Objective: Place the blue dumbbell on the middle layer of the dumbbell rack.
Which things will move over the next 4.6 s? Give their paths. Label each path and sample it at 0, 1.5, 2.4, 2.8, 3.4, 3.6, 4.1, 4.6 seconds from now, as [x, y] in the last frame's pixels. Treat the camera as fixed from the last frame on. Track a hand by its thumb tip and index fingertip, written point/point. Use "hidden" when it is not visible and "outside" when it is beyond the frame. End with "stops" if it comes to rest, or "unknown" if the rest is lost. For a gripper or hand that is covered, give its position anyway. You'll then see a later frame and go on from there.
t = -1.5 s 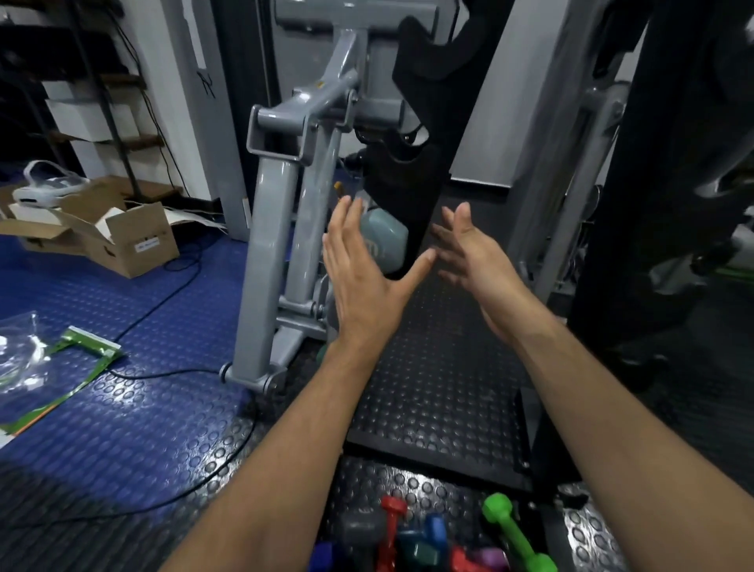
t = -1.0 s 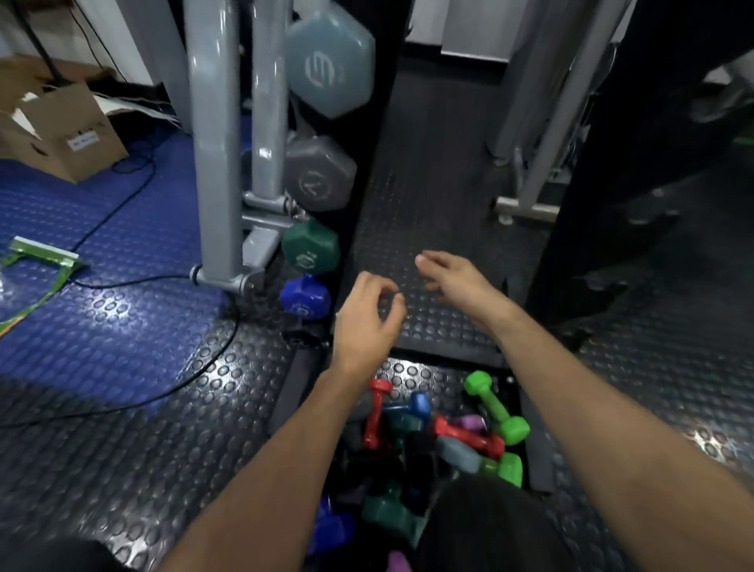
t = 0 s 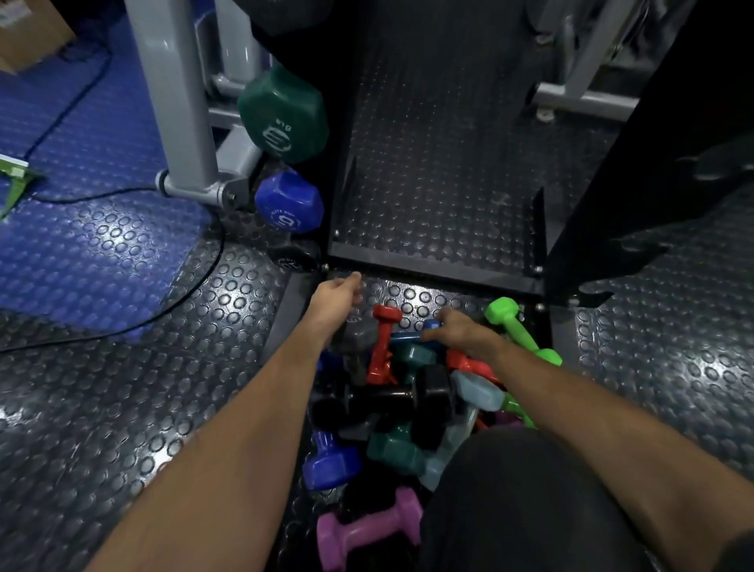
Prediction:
blue 5 lb dumbbell: [418, 334] [424, 301] [414, 119] hidden hidden hidden hidden hidden
left hand: [357, 273]/[364, 291] [378, 354]/[389, 322] [389, 184]/[381, 167] unknown
right hand: [420, 339]/[433, 333] [428, 300]/[456, 283] [438, 47]/[447, 11] unknown

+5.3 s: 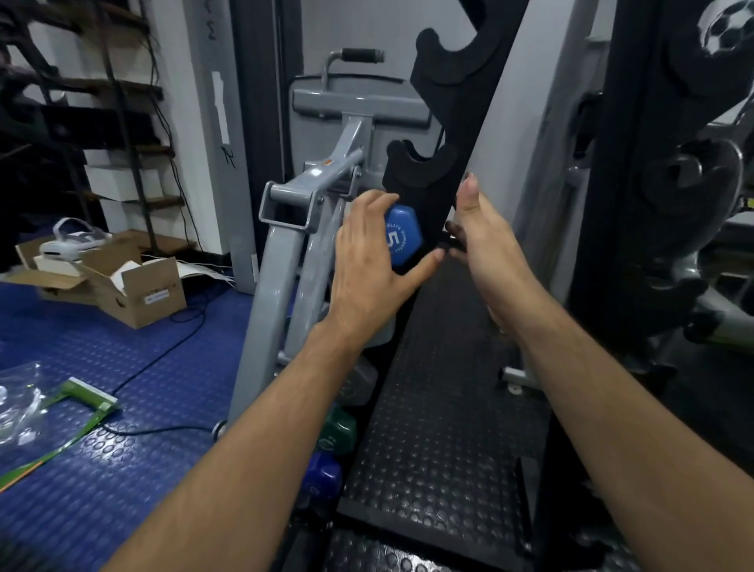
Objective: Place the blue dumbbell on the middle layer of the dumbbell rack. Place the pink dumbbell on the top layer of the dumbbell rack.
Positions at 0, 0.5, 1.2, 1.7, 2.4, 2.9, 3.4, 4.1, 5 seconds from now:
pink dumbbell: outside outside outside outside outside outside outside [425, 462] [330, 89]
left hand: [439, 252]/[393, 200] [344, 357]/[336, 361] [341, 560]/[340, 571] outside outside outside outside [405, 481]/[404, 461] [370, 89]/[299, 66]
right hand: [466, 172]/[464, 168] [439, 329]/[448, 312] outside outside outside outside outside/[482, 569] [447, 417]/[454, 421] [488, 119]/[452, 150]

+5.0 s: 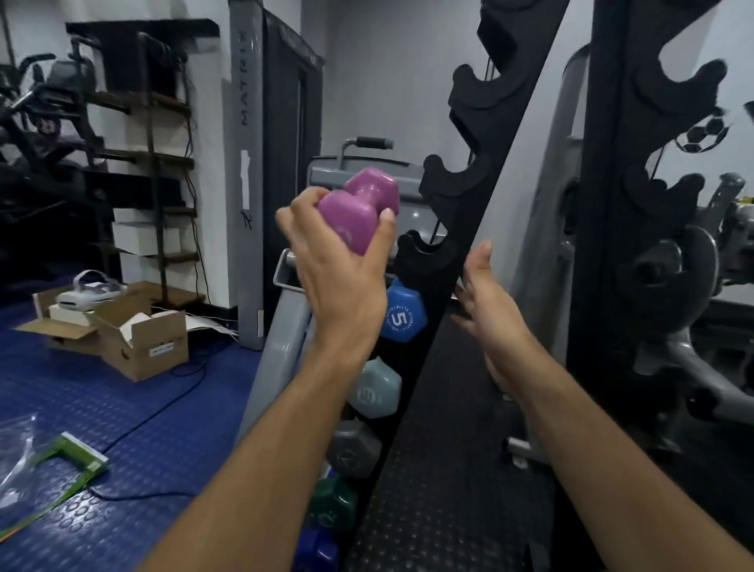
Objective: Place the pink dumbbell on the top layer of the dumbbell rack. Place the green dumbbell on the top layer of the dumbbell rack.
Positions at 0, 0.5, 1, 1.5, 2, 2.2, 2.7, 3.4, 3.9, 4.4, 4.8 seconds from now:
pink dumbbell: [358, 210] [430, 226] [413, 212] [421, 210] [409, 217] [416, 216] [430, 226] [420, 229] [419, 229] [425, 232] [425, 232]
left hand: [390, 210]/[334, 190] [457, 231]/[413, 195] [447, 211]/[397, 196] [449, 213]/[401, 193] [436, 217]/[389, 197] [448, 221]/[404, 192] [463, 231]/[417, 200] [446, 217]/[429, 235] [448, 218]/[428, 236] [475, 366]/[415, 298] [461, 562]/[445, 530]
right hand: [483, 236]/[454, 245] [486, 250]/[458, 243] [486, 258]/[460, 252] [485, 263]/[465, 253] [488, 265]/[465, 252] [487, 268]/[459, 253] [487, 271]/[464, 257] [496, 269]/[463, 259] [495, 266]/[464, 257] [487, 328]/[480, 301] [473, 519]/[474, 489]

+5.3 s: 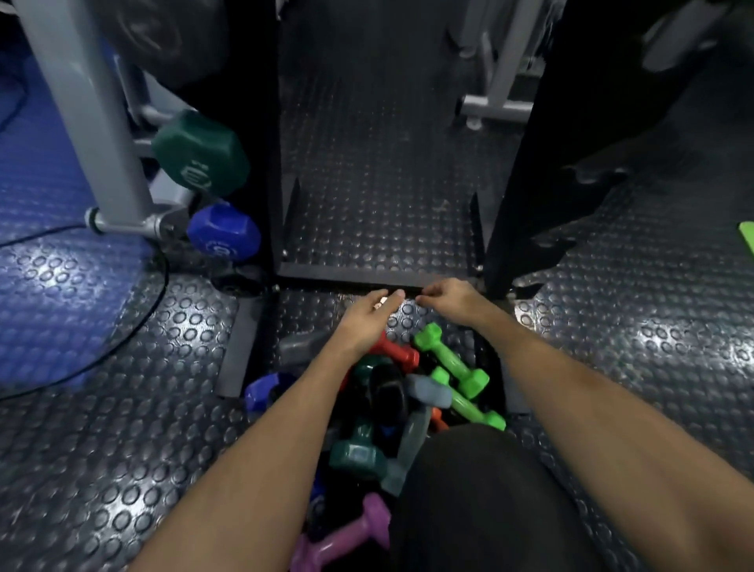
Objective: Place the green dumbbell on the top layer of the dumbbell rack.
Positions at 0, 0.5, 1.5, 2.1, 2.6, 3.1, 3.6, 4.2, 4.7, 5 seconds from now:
bright green dumbbell: [450, 360] [451, 363] [433, 197] hidden hidden hidden hidden hidden hidden hidden
left hand: [407, 291]/[395, 294] [400, 288]/[397, 304] [385, 225]/[397, 234] unknown
right hand: [415, 302]/[422, 301] [416, 354]/[424, 337] [442, 181]/[471, 164] unknown

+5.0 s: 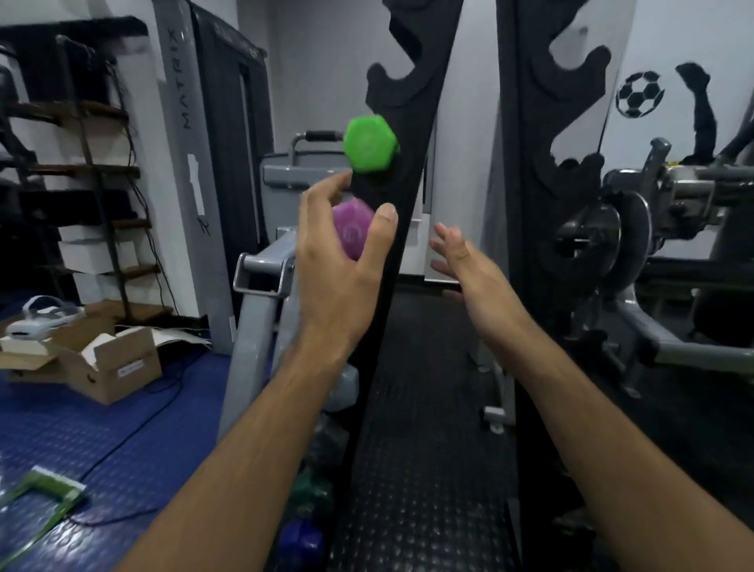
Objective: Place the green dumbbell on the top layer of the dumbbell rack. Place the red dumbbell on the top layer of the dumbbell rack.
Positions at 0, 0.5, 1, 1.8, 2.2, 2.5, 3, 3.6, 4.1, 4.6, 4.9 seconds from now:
small red dumbbell: outside outside outside outside [434, 567] [425, 452] [385, 229] [329, 12] [403, 35] [394, 38] [390, 42]
left hand: [383, 206]/[352, 178] [382, 472]/[383, 456] outside outside [390, 567]/[390, 567] [418, 481]/[407, 460] [392, 284]/[362, 271] [353, 4]/[315, 35] [429, 55]/[389, 41] [435, 48]/[388, 28] [412, 53]/[369, 44]
right hand: [449, 222]/[435, 220] [429, 413]/[423, 402] outside outside [433, 571]/[439, 544] [422, 434]/[431, 417] [432, 149]/[418, 177] [452, 37]/[424, 93] [456, 51]/[421, 95] [464, 57]/[428, 99] [462, 112]/[438, 128]

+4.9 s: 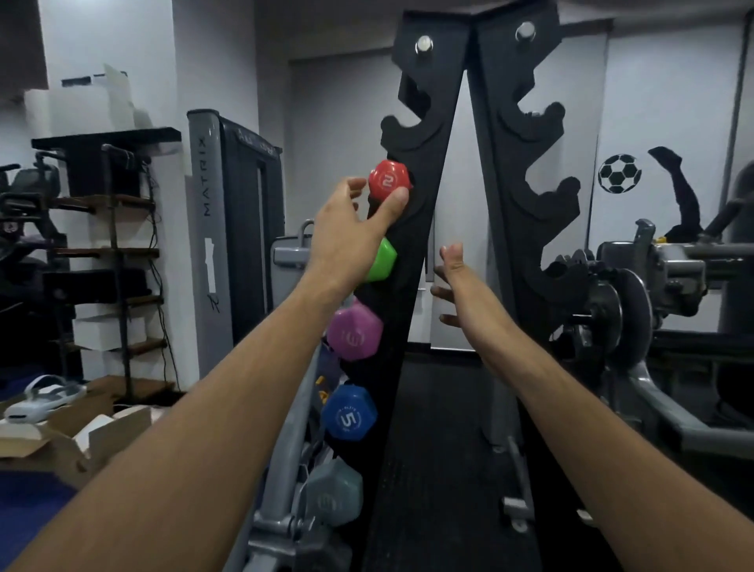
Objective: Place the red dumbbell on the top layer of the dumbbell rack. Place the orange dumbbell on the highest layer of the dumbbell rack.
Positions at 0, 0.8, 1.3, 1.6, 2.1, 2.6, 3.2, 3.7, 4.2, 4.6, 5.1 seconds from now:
left hand: [406, 192]/[369, 179] outside outside outside outside outside outside outside outside outside outside
right hand: [453, 239]/[433, 241] [430, 556]/[422, 556] outside outside outside outside outside outside outside outside outside

